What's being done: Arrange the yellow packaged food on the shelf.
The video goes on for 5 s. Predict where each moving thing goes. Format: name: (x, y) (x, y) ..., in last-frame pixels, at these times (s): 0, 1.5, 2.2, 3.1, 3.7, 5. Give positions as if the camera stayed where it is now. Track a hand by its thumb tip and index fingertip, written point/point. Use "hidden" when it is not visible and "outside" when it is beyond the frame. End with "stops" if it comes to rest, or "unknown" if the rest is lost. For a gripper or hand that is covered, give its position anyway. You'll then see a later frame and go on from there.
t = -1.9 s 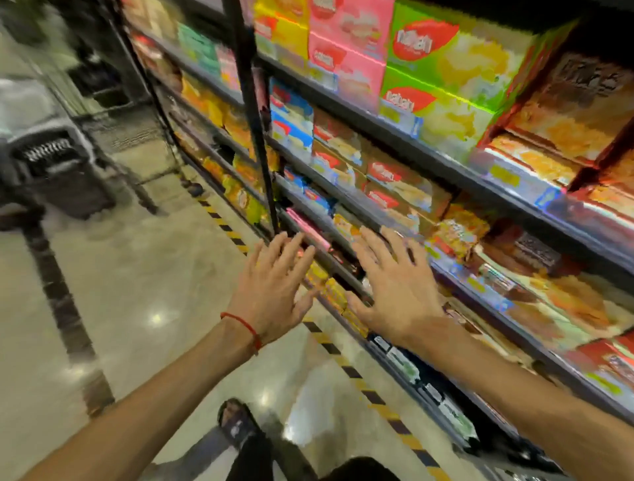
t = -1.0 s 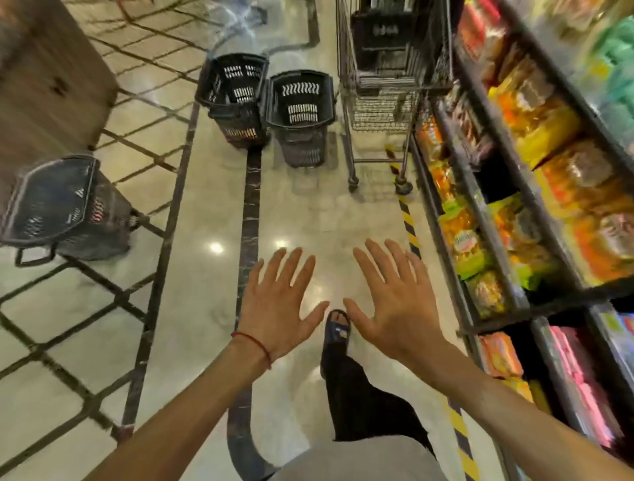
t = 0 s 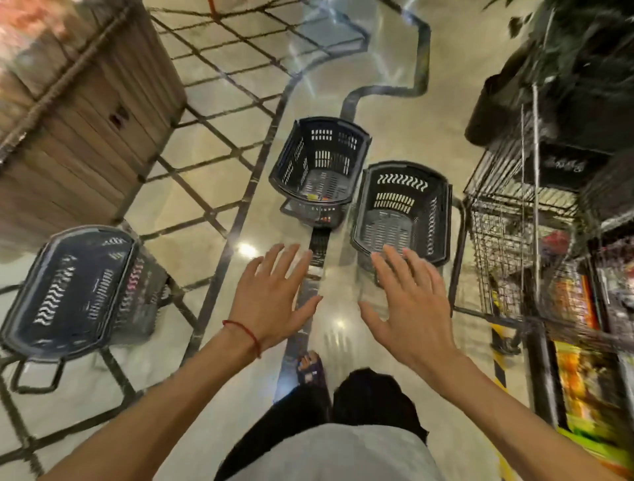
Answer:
red and orange cracker packet: (312, 197) (312, 197) (312, 197) (307, 201) (314, 216) (321, 136)
red and orange cracker packet: (326, 200) (326, 200) (326, 200) (332, 201) (335, 204) (358, 125)
left hand: (318, 294)/(302, 255) (315, 173)/(311, 168) (309, 187)/(307, 182) (307, 194)/(303, 187) (317, 205)/(307, 206) (322, 113)/(322, 111)
right hand: (363, 297)/(380, 254) (323, 178)/(331, 172) (321, 205)/(336, 210) (329, 196)/(339, 199) (332, 201)/(343, 202) (358, 117)/(369, 115)

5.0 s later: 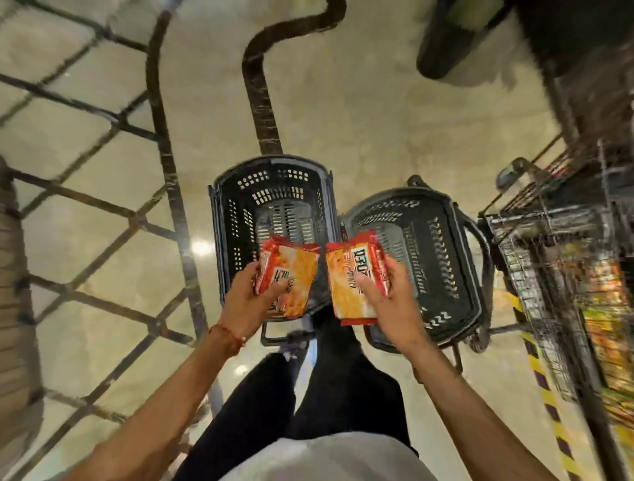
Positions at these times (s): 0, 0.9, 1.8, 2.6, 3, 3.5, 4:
red and orange cracker packet: (287, 278) outside outside hidden hidden hidden hidden
red and orange cracker packet: (357, 279) outside hidden hidden hidden hidden hidden
left hand: (287, 280)/(281, 270) outside outside unknown
right hand: (356, 276)/(370, 259) outside unknown

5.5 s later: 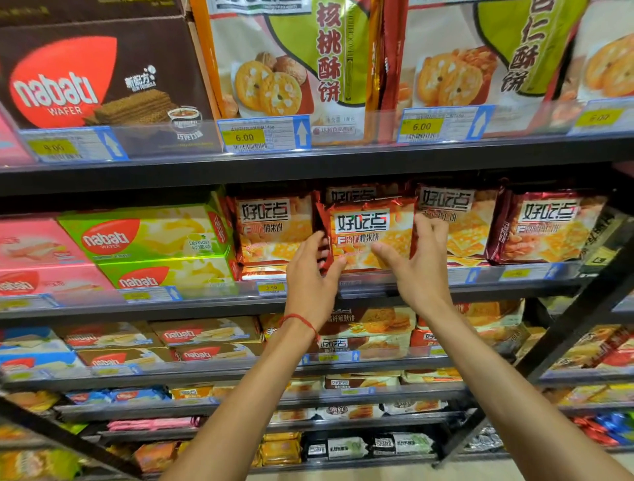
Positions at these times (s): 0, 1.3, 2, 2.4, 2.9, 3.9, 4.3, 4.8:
left hand: (345, 255)/(323, 229) (346, 244)/(329, 237) (337, 259)/(322, 229) (376, 270)/(382, 249) (415, 251)/(412, 225) (358, 250)/(321, 231) (352, 248)/(339, 245) (350, 249)/(337, 246)
right hand: (373, 242)/(398, 225) (378, 246)/(398, 232) (390, 258)/(412, 226) (437, 256)/(449, 228) (471, 255)/(491, 219) (382, 260)/(392, 227) (386, 254)/(394, 231) (386, 253)/(394, 227)

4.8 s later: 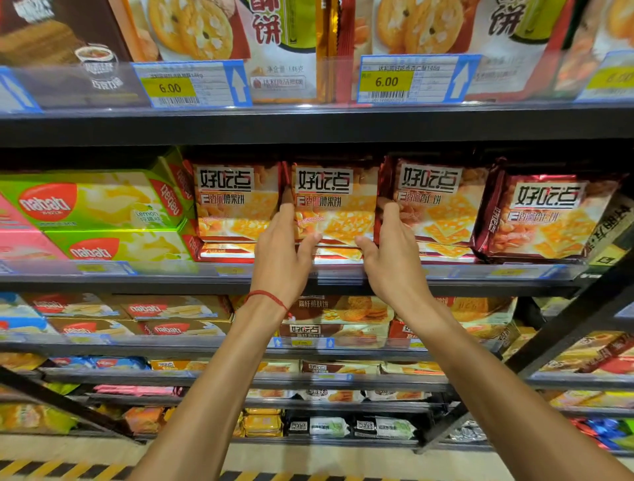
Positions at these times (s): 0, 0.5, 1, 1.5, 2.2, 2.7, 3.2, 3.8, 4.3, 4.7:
left hand: (319, 230)/(302, 226) (317, 224)/(297, 225) (321, 230)/(294, 209) (317, 226)/(298, 209) (326, 246)/(323, 218) (413, 242)/(391, 202) (404, 241)/(396, 207) (412, 240)/(395, 212) (441, 251)/(443, 229) (515, 238)/(499, 200)
right hand: (359, 237)/(371, 209) (359, 230)/(371, 214) (359, 235)/(383, 200) (361, 233)/(380, 202) (381, 244)/(389, 209) (457, 245)/(500, 205) (468, 243)/(469, 207) (461, 244)/(467, 208) (508, 254)/(500, 224) (556, 248)/(611, 212)

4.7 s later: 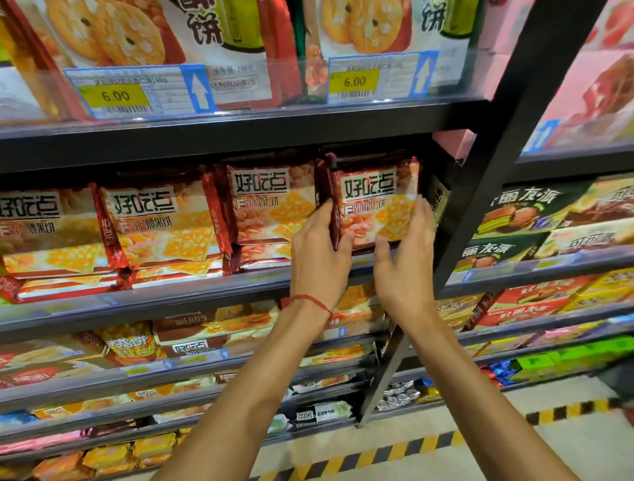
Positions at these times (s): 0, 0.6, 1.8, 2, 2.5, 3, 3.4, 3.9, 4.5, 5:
left hand: (349, 231)/(333, 195) (343, 221)/(335, 193) (343, 218)/(333, 189) (349, 221)/(340, 194) (349, 224)/(339, 200) (346, 210)/(346, 204) (343, 214)/(327, 186) (346, 229)/(327, 194) (216, 320)/(200, 277) (46, 305)/(26, 259)
right hand: (384, 236)/(422, 197) (393, 238)/(414, 185) (389, 228)/(413, 184) (385, 222)/(413, 185) (376, 221)/(410, 185) (376, 227)/(409, 191) (385, 240)/(419, 198) (385, 250)/(396, 206) (271, 320)/(278, 269) (101, 301)/(109, 257)

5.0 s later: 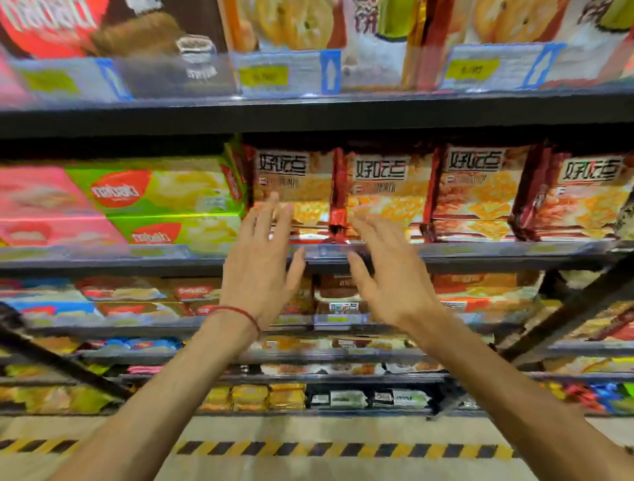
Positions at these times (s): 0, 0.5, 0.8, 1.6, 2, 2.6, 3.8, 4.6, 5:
left hand: (300, 248)/(284, 209) (293, 239)/(272, 206) (349, 241)/(338, 200) (385, 242)/(375, 207) (329, 310)/(313, 270) outside/(49, 454) outside outside outside
right hand: (351, 250)/(350, 215) (322, 231)/(327, 193) (389, 229)/(391, 197) (418, 242)/(419, 205) (369, 313)/(358, 262) (109, 474)/(114, 403) outside outside outside/(21, 411)

